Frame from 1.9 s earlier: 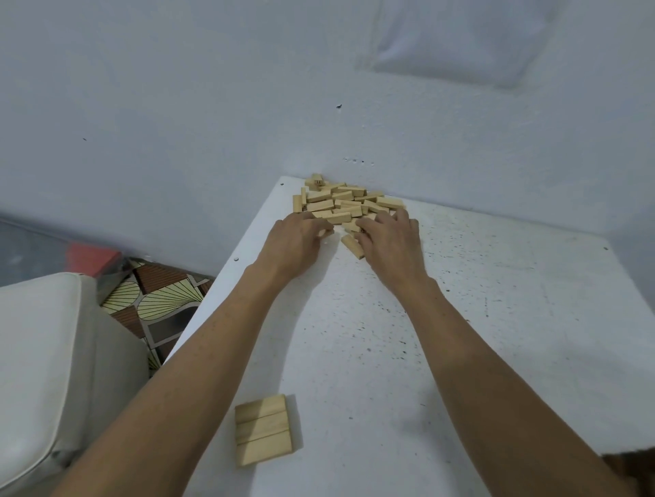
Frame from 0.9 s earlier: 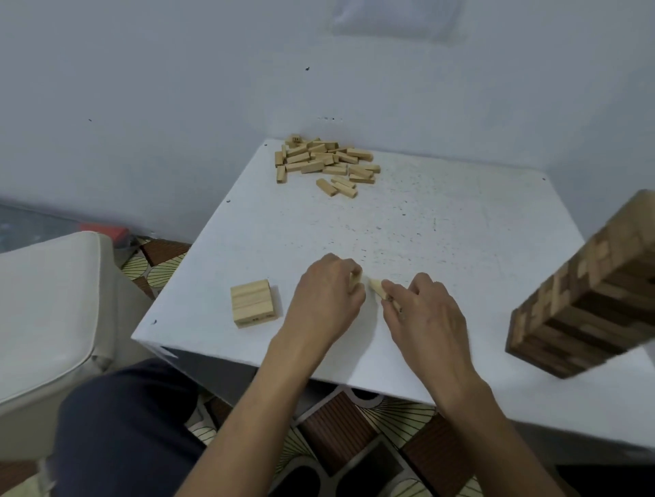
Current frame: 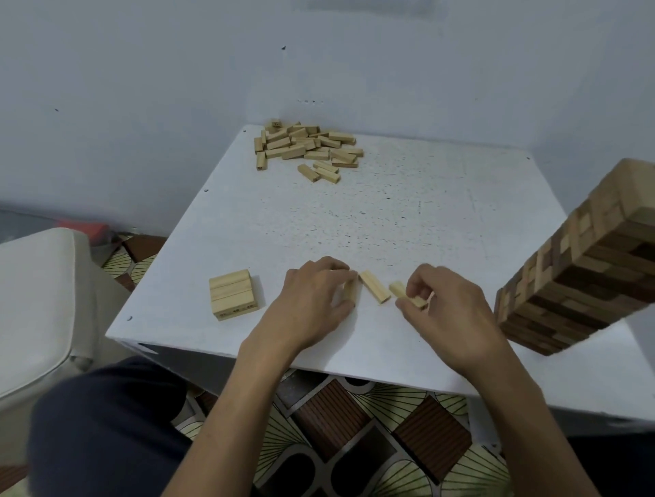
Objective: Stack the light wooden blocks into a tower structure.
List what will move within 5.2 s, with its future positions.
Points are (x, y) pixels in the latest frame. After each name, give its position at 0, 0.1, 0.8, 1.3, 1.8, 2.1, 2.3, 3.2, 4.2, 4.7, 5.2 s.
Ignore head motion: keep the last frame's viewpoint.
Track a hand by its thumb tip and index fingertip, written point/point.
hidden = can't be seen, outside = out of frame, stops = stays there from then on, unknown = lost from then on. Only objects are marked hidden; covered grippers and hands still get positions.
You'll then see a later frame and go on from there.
light wooden block: (350, 291) (355, 292) (354, 287) (353, 289) (355, 291) (345, 291) (297, 289) (215, 289) stops
light wooden block: (375, 287) (375, 287) (367, 287) (366, 290) (368, 292) (359, 291) (312, 288) (230, 285) stops
light wooden block: (407, 295) (409, 284) (379, 292) (379, 291) (381, 294) (373, 292) (327, 286) (246, 282) stops
left hand: (351, 296)/(358, 269) (357, 296)/(360, 269) (367, 303)/(369, 262) (368, 304)/(369, 249) (365, 306)/(370, 244) (359, 304)/(356, 229) (314, 305)/(302, 222) (231, 302)/(211, 234) (161, 258)/(193, 247) (173, 258)/(201, 248) (187, 262)/(205, 244)
right hand: (400, 297)/(411, 297) (402, 286)/(411, 286) (389, 288)/(378, 275) (375, 305)/(373, 255) (373, 310)/(371, 258) (366, 311)/(357, 253) (321, 308)/(308, 243) (243, 301)/(220, 246) (243, 247)/(241, 235) (240, 252)/(243, 240) (237, 254)/(241, 240)

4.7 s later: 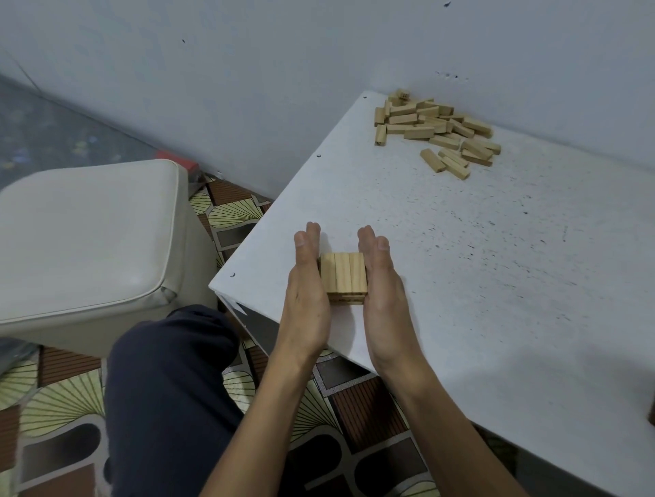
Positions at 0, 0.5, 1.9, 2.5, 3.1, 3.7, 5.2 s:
left hand: (305, 232)/(316, 221) (318, 239)/(323, 219) (345, 298)/(343, 210) (347, 298)/(344, 217) (350, 298)/(344, 201) (348, 298)/(342, 203) (349, 296)/(348, 209)
right hand: (376, 243)/(363, 224) (373, 245)/(362, 224) (348, 305)/(332, 200) (345, 302)/(329, 202) (344, 299)/(331, 197) (343, 303)/(334, 195) (343, 307)/(332, 201)

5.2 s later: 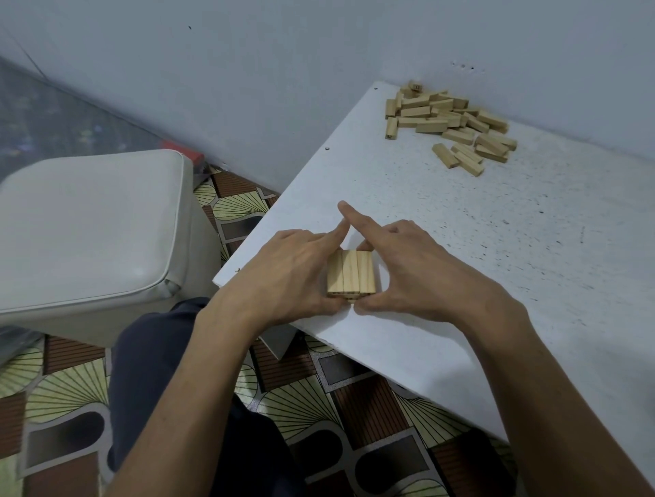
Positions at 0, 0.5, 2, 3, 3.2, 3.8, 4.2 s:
light wooden block: (392, 128) (392, 128) (392, 128) (392, 128) (392, 128) (397, 123) (425, 192)
light wooden block: (445, 155) (445, 155) (445, 155) (445, 155) (445, 155) (444, 155) (461, 195)
light wooden block: (469, 164) (469, 164) (469, 164) (469, 164) (468, 162) (468, 157) (476, 200)
left hand: (357, 295)/(358, 205) (358, 295)/(359, 205) (361, 296)/(361, 205) (384, 241)/(374, 172) (395, 174)/(398, 140) (396, 148)/(393, 141) (415, 199)/(423, 199)
right hand: (351, 306)/(342, 196) (351, 305)/(341, 196) (352, 304)/(351, 184) (398, 238)/(401, 152) (444, 171)/(444, 139) (451, 165)/(453, 161) (474, 198)/(469, 191)

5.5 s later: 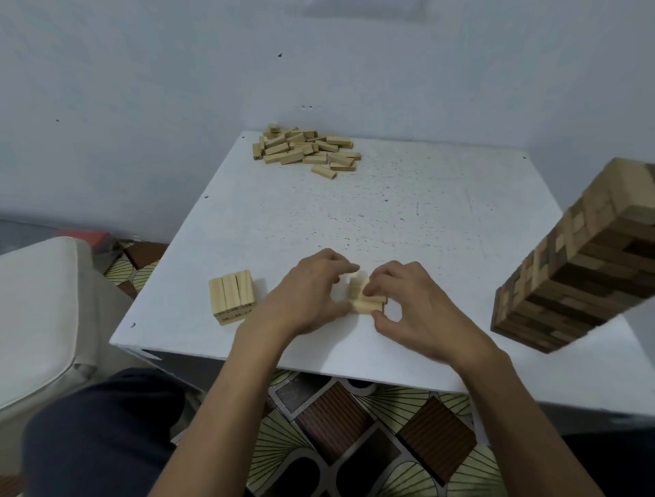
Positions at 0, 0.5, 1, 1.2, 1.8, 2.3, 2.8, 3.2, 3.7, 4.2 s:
light wooden block: (354, 288) (373, 294) (374, 293) (373, 292) (373, 293) (372, 293) (372, 294) (347, 277) (234, 266) (219, 273)
light wooden block: (366, 306) (371, 318) (374, 318) (373, 317) (372, 317) (372, 317) (374, 318) (348, 303) (237, 291) (223, 296)
light wooden block: (372, 298) (374, 305) (374, 305) (373, 305) (372, 305) (372, 305) (374, 306) (348, 290) (236, 279) (223, 284)
left hand: (355, 300)/(358, 262) (365, 318)/(342, 269) (358, 321)/(342, 294) (356, 323)/(340, 292) (366, 319)/(351, 266) (359, 314)/(358, 258) (360, 318)/(357, 257) (336, 307)/(325, 238) (225, 301)/(185, 225) (213, 307)/(174, 238)
right hand: (372, 309)/(365, 294) (380, 328)/(401, 277) (380, 329)/(403, 295) (379, 330)/(401, 294) (383, 322)/(391, 269) (389, 325)/(388, 273) (388, 323)/(385, 271) (366, 311)/(362, 245) (259, 295)/(250, 228) (243, 299)/(231, 239)

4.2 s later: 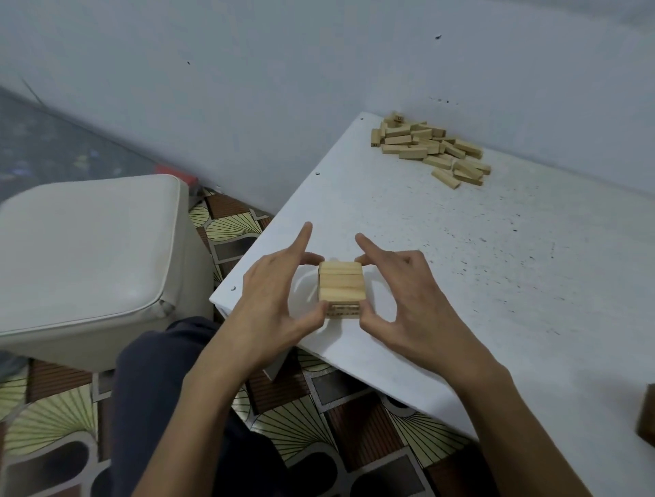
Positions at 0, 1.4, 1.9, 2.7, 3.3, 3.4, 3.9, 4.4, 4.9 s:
left hand: (331, 303)/(308, 218) (326, 292)/(314, 255) (342, 296)/(300, 225) (339, 310)/(325, 222) (335, 310)/(324, 224) (335, 309)/(324, 223) (335, 310)/(322, 222) (337, 309)/(323, 221) (333, 317)/(322, 226)
right hand: (359, 303)/(359, 233) (366, 291)/(363, 251) (353, 290)/(373, 229) (348, 313)/(340, 254) (348, 311)/(342, 266) (348, 311)/(342, 266) (347, 316)/(341, 239) (346, 310)/(342, 234) (355, 320)/(349, 230)

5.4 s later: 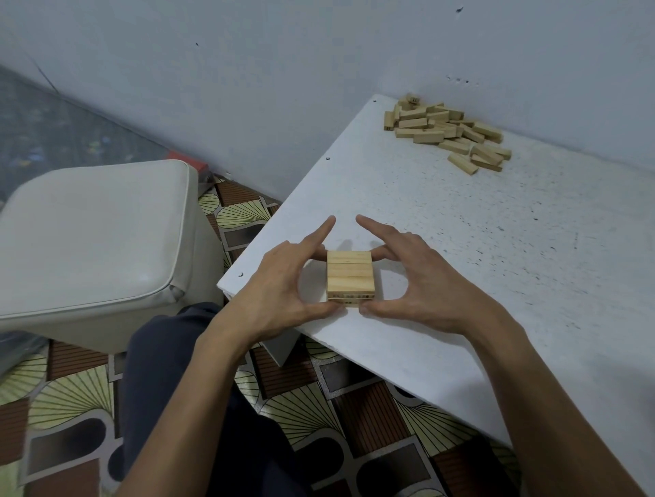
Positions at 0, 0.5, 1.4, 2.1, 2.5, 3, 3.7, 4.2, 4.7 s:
light wooden block: (429, 136) (429, 136) (429, 136) (422, 129) (415, 129) (412, 140) (506, 275) (492, 316) (497, 348)
light wooden block: (463, 163) (463, 163) (463, 163) (457, 152) (455, 160) (458, 186) (496, 324) (508, 349) (525, 354)
light wooden block: hidden hidden hidden hidden (467, 146) (463, 177) (489, 307) (496, 332) (507, 344)
left hand: (342, 305)/(328, 212) (345, 312)/(334, 211) (415, 140)/(424, 136) (407, 141)/(415, 140) (401, 140)/(410, 138) (401, 148)/(411, 149) (502, 271)/(502, 267) (484, 309)/(487, 306) (491, 360)/(495, 319)
right hand: (362, 308)/(361, 214) (363, 308)/(366, 207) (466, 169)/(474, 157) (463, 157)/(465, 150) (460, 162)/(468, 160) (458, 188)/(469, 186) (499, 325)/(495, 308) (522, 363)/(504, 343) (505, 372)/(508, 341)

